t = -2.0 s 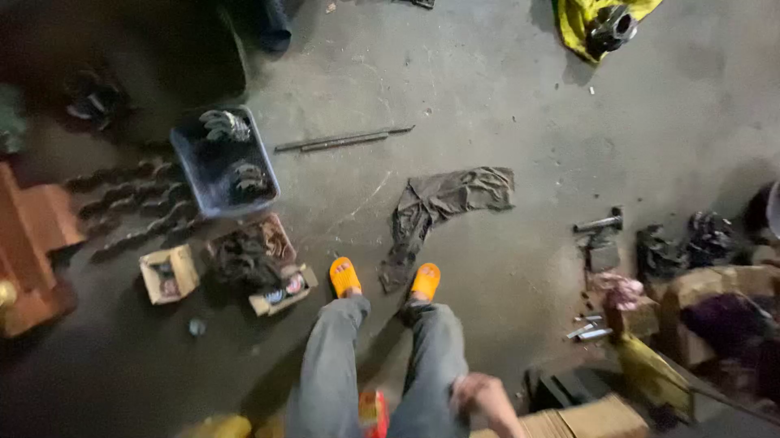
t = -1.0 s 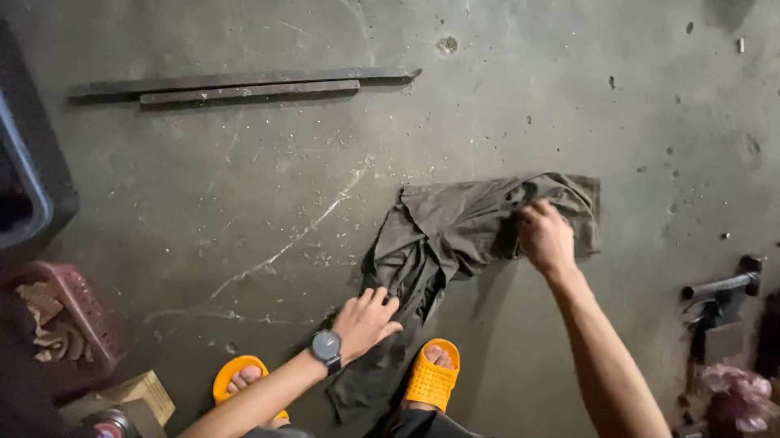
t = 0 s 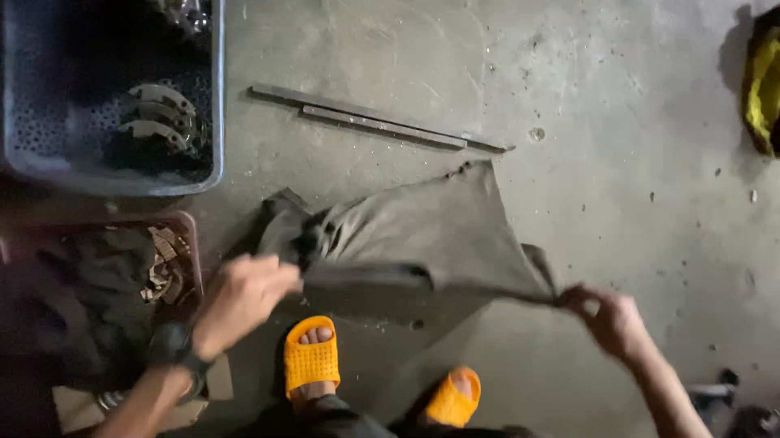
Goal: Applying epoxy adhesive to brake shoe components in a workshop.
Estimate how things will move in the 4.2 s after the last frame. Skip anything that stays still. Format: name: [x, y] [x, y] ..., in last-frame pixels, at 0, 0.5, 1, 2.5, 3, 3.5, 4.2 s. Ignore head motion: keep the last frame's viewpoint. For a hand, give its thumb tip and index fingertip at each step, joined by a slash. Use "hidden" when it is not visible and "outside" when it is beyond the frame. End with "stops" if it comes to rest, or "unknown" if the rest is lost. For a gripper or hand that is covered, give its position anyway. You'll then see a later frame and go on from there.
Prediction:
large grey cloth: [408, 237] [378, 321] [380, 324] [367, 337] [372, 331] [390, 315] [390, 315]
long metal bar: [380, 118] [380, 118] [380, 118] [380, 118] [380, 118] [380, 118] [419, 65]
left hand: [289, 288]/[288, 287] [315, 316]/[308, 301] [320, 335]/[311, 299] [296, 390]/[302, 380] [269, 337]/[250, 338] [281, 178]/[274, 166] [304, 40]/[309, 34]
right hand: [567, 310]/[559, 300] [489, 323]/[504, 303] [464, 303]/[484, 282] [494, 393]/[503, 385] [504, 337]/[510, 334] [531, 147]/[528, 136] [544, 80]/[532, 80]

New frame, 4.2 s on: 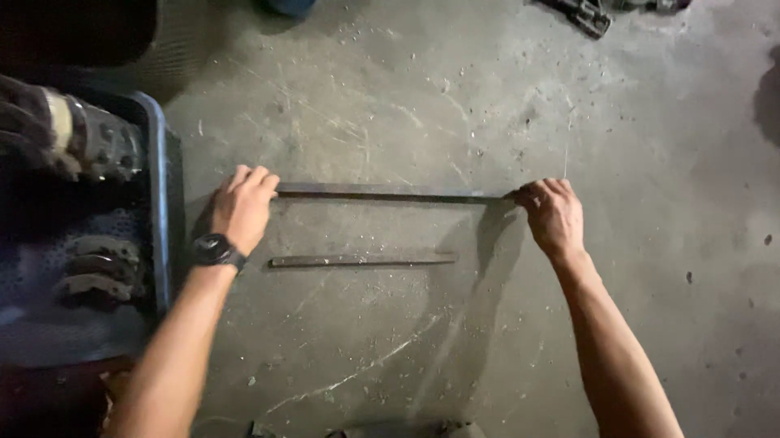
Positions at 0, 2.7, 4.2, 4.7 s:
long metal bar: [392, 192] [369, 205] stops
left hand: [268, 195]/[272, 188] outside outside outside

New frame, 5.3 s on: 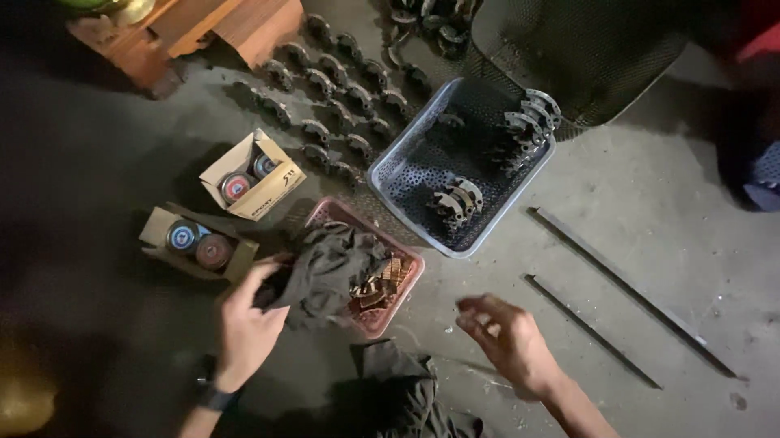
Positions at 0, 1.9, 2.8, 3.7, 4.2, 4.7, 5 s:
large grey cloth: [408, 395] [408, 395] [408, 395] [408, 395] [408, 395] outside outside
dark crumpled rag: [327, 270] outside outside [660, 371] [318, 285] stops
pink plastic basket: [360, 268] hidden [486, 301] [372, 295] [307, 292] [317, 283] [317, 283]
pile of brown brake linings: [380, 287] hidden [478, 306] [470, 323] stops
right hand: [456, 327]/[452, 302] outside outside [644, 410]/[641, 402] [455, 375]/[454, 337] outside outside

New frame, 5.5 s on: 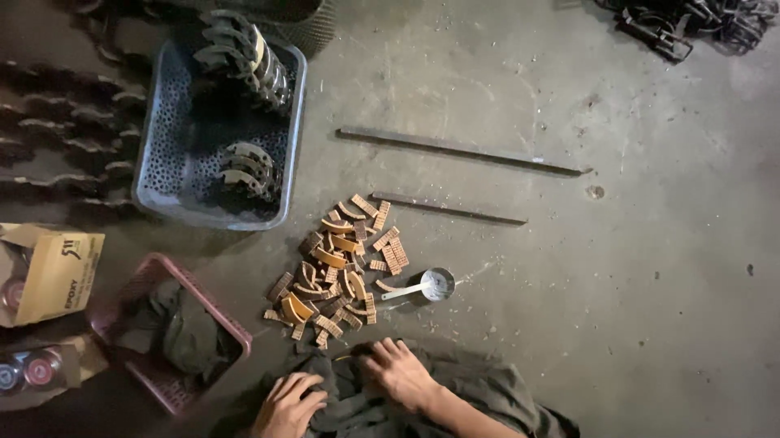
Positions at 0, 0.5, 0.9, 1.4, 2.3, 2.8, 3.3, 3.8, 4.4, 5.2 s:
large grey cloth: [408, 392] [410, 403] [420, 398] [414, 375] [418, 383] [407, 414] [403, 413] [405, 385] [381, 407] [387, 402]
left hand: [324, 406]/[324, 390] [313, 419]/[307, 410] [329, 408]/[328, 390] [335, 384]/[328, 375] [322, 379]/[321, 368] [311, 427]/[311, 425] [336, 391]/[332, 380] [363, 411]/[365, 388] [319, 403]/[320, 391] outside/[348, 419]
right hand: [380, 379]/[369, 356] [383, 376]/[394, 361] [395, 377]/[393, 362] [410, 372]/[408, 351] [412, 428]/[406, 406] [414, 392]/[413, 367] [442, 394]/[447, 376] [514, 403]/[522, 391] outside/[553, 428] outside

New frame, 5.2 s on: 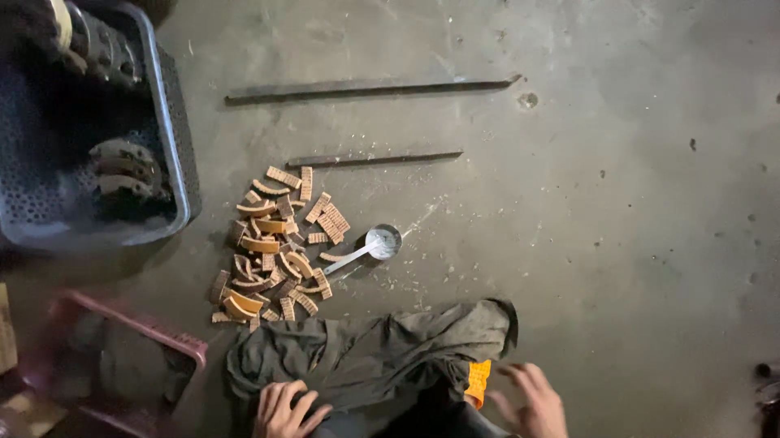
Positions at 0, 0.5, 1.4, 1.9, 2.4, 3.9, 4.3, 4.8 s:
large grey cloth: [372, 353] [393, 368] [387, 353] [401, 348] [383, 355] [398, 351] [395, 338] [387, 362]
left hand: [323, 407]/[312, 389] [276, 409]/[276, 395] [290, 389]/[290, 366] [293, 391]/[288, 373] [177, 434]/[184, 406] [258, 380]/[231, 368] [258, 404]/[252, 381] [304, 419]/[304, 412]
right hand: [495, 388]/[502, 367] [557, 371]/[561, 368] [494, 354]/[490, 344] [491, 367]/[487, 349] [583, 341]/[583, 339] [340, 357]/[321, 341] [344, 356]/[327, 328] [484, 397]/[481, 382]

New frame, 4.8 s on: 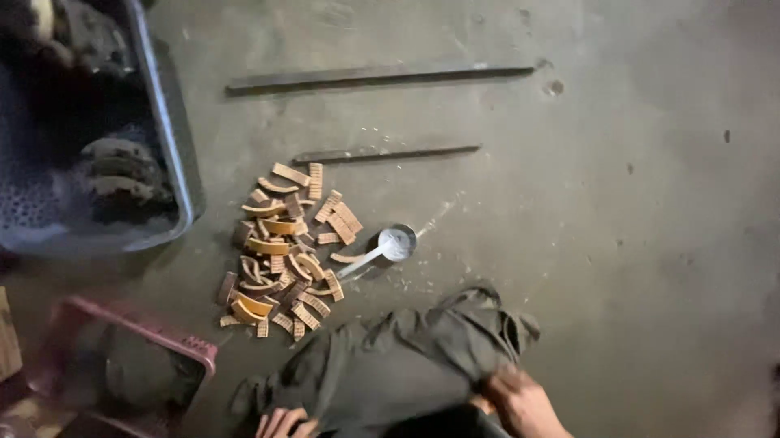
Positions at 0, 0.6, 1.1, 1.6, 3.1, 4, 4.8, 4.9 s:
long metal bar: [383, 79] [383, 79] [383, 79] [383, 79] [406, 73] [385, 66] stops
small tin cup of epoxy: [397, 242] [397, 242] [397, 242] [397, 242] [397, 242] [409, 219] [405, 210] [407, 208]
flat mixing spatula: [361, 262] [361, 262] [361, 262] [361, 262] [361, 262] [361, 262] [417, 204] [421, 207]
pile of brown brake linings: [286, 249] [286, 249] [286, 249] [282, 267] stops
left hand: [311, 423]/[311, 415] [314, 362]/[310, 357] [248, 319]/[199, 315] [256, 295]/[220, 287] [281, 106]/[279, 75] [402, 257]/[380, 221] [419, 223]/[395, 190] [418, 221]/[395, 189]
right hand: [495, 404]/[492, 389] [473, 356]/[466, 330] [397, 268]/[394, 243] [267, 261]/[258, 217] [528, 93]/[539, 63] [404, 197]/[416, 150] [434, 217]/[435, 210] [440, 219]/[438, 212]

